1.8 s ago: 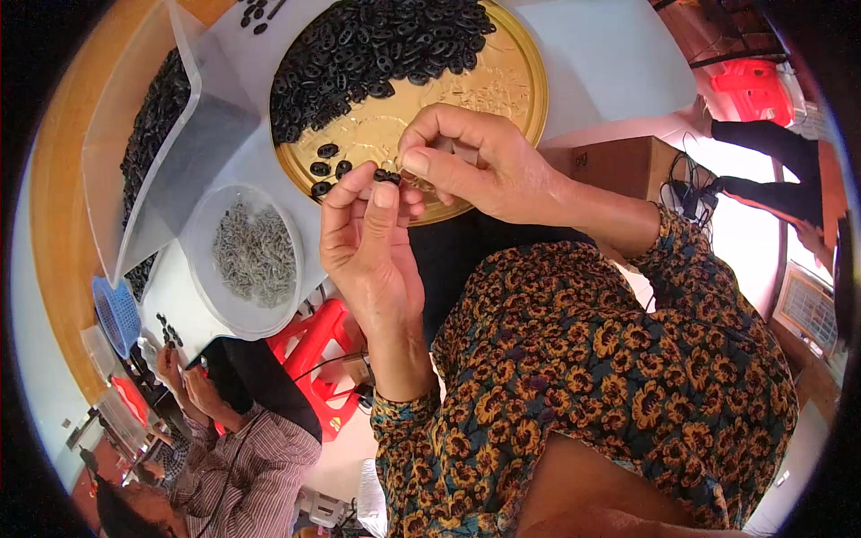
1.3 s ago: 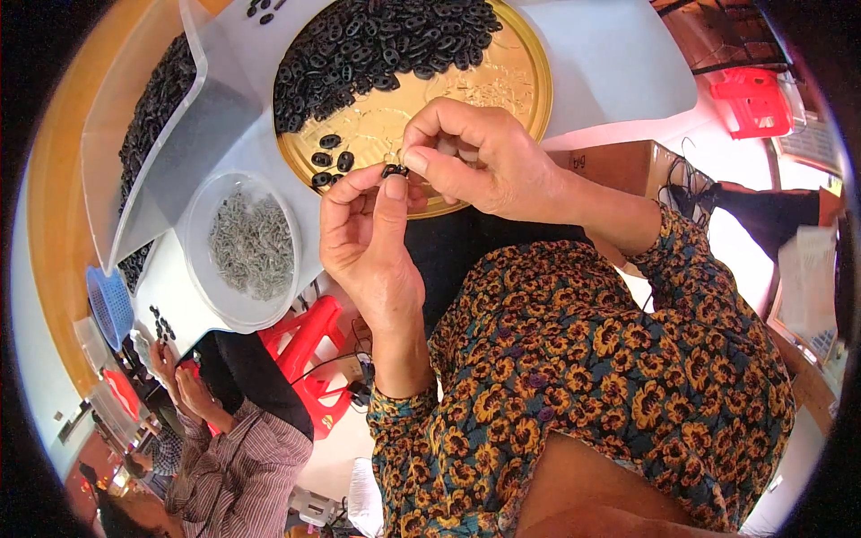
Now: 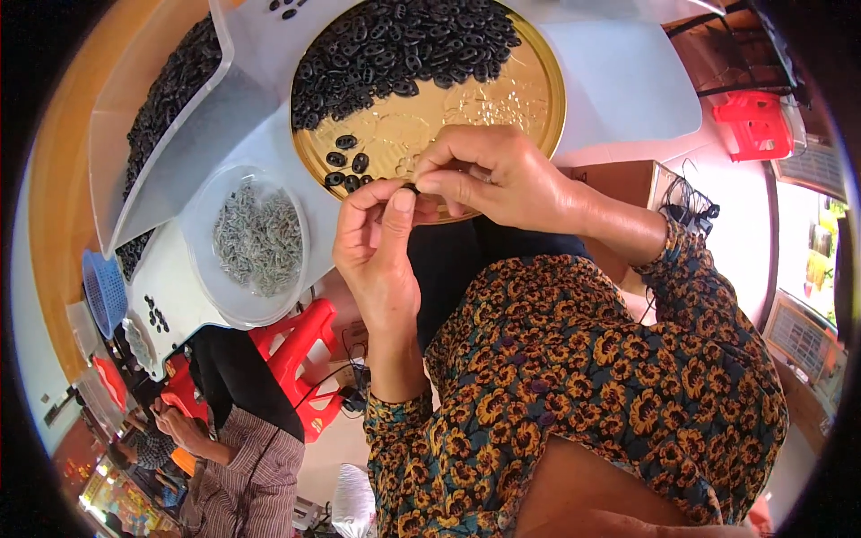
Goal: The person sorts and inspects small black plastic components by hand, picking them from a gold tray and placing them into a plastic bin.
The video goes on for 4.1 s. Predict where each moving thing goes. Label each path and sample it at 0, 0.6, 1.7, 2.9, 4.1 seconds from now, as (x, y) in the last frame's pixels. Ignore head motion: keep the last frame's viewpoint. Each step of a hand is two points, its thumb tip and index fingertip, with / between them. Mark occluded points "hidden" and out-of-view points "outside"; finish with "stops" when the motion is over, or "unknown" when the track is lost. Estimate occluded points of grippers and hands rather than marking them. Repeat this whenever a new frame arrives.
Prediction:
black oval plastic piece: (409, 188) (417, 197) (374, 202) (380, 208) (415, 207)
black oval plastic cap: (346, 141) (346, 141) (362, 135) (403, 168) (411, 153)
left hand: (404, 195)/(398, 181) (418, 207)/(408, 196) (375, 210)/(362, 196) (377, 223)/(363, 200) (414, 220)/(389, 205)
right hand: (430, 178)/(429, 176) (430, 195)/(439, 187) (374, 133)/(365, 129) (427, 163)/(402, 154) (428, 163)/(408, 146)

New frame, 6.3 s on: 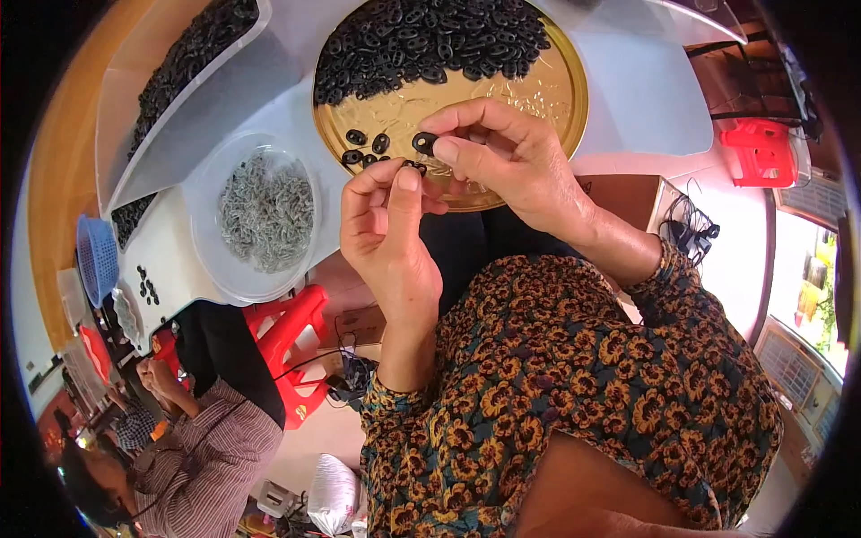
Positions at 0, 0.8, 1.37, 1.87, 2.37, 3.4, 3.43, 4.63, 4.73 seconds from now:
black oval plastic piece: (414, 167) (412, 165) (416, 160) (426, 192) (430, 195) hidden hidden hidden hidden
black oval plastic cap: (425, 143) (418, 151) (421, 156) (429, 189) (432, 194) hidden hidden hidden hidden
left hand: (406, 172)/(397, 160) (405, 173)/(401, 158) (418, 173)/(400, 148) (450, 208)/(440, 167) (461, 210)/(440, 174) (431, 185)/(428, 170) (432, 184)/(428, 169) (422, 180)/(421, 166) (421, 179)/(419, 165)
right hand: (444, 148)/(428, 128) (438, 154)/(423, 134) (441, 152)/(418, 130) (458, 178)/(413, 122) (461, 185)/(418, 125) (413, 83)/(406, 70) (411, 84)/(404, 71) (435, 110)/(437, 101) (434, 110)/(435, 98)

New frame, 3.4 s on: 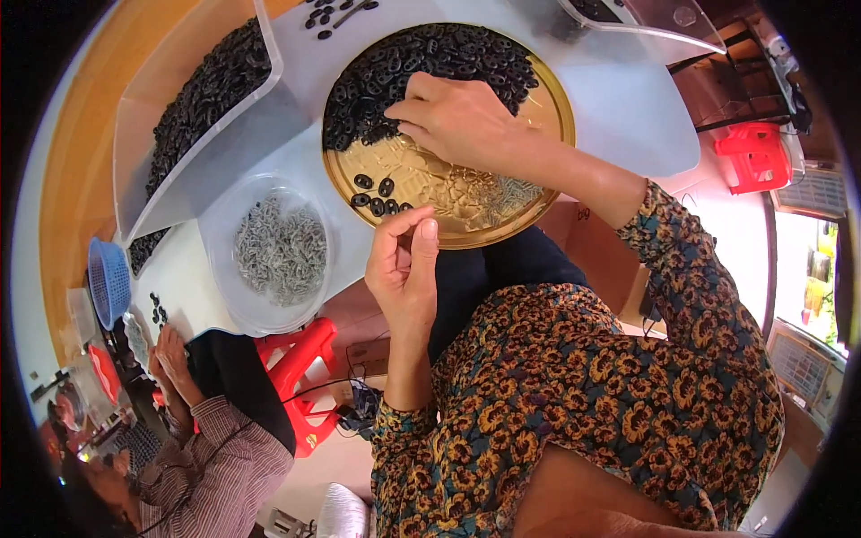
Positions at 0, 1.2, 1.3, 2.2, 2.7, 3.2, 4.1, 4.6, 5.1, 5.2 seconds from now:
black oval plastic piece: hidden hidden hidden (392, 216) (395, 247) (398, 243) (398, 242) (399, 239) stops
left hand: (430, 225)/(426, 211) (422, 221)/(420, 208) (421, 220)/(419, 207) (388, 225)/(382, 210) (393, 254)/(386, 239) stops
right hand: (409, 131)/(402, 119) (432, 154)/(433, 144) (431, 153)/(432, 142) (478, 113)/(469, 101) (483, 187)/(480, 179) (474, 178)/(472, 171) (474, 189)/(471, 179) (470, 168)/(472, 158) (476, 144)/(474, 139) (480, 136)/(476, 130)

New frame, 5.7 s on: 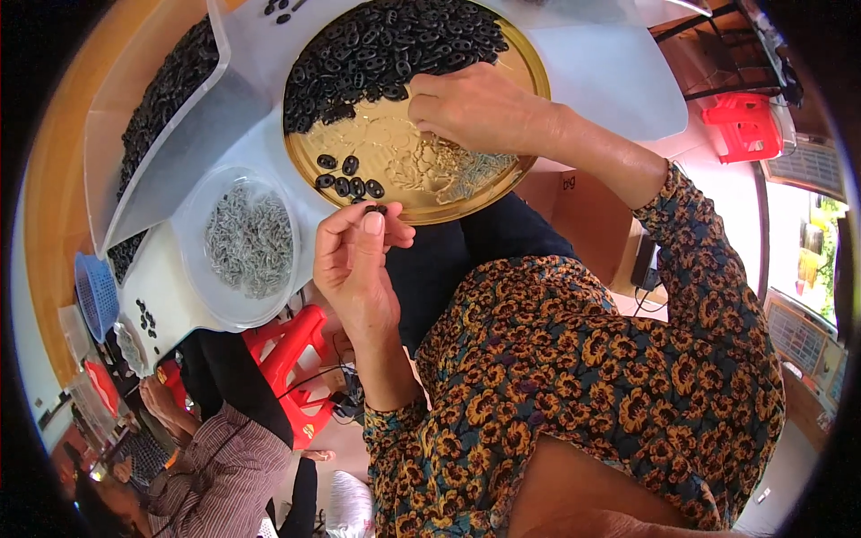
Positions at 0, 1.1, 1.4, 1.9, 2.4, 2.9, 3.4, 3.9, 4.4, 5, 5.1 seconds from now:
black oval plastic piece: (375, 210) (372, 210) (371, 210) (396, 182) (400, 177) (401, 177) (397, 175) (388, 167) (390, 171) (395, 191) (395, 193)
small metal pin: hidden hidden hidden (413, 152) (394, 167) (392, 169) (395, 168) (384, 161) (391, 164) (396, 184) (396, 186)
right hand: (430, 125)/(433, 116) (441, 162)/(444, 151) (444, 150)/(441, 142) (426, 145)/(412, 152) (410, 157)/(396, 162) (408, 159)/(399, 162) (408, 166)/(407, 160) (398, 156)/(391, 154) (404, 157)/(391, 158) (409, 184)/(417, 174) (410, 189)/(417, 179)

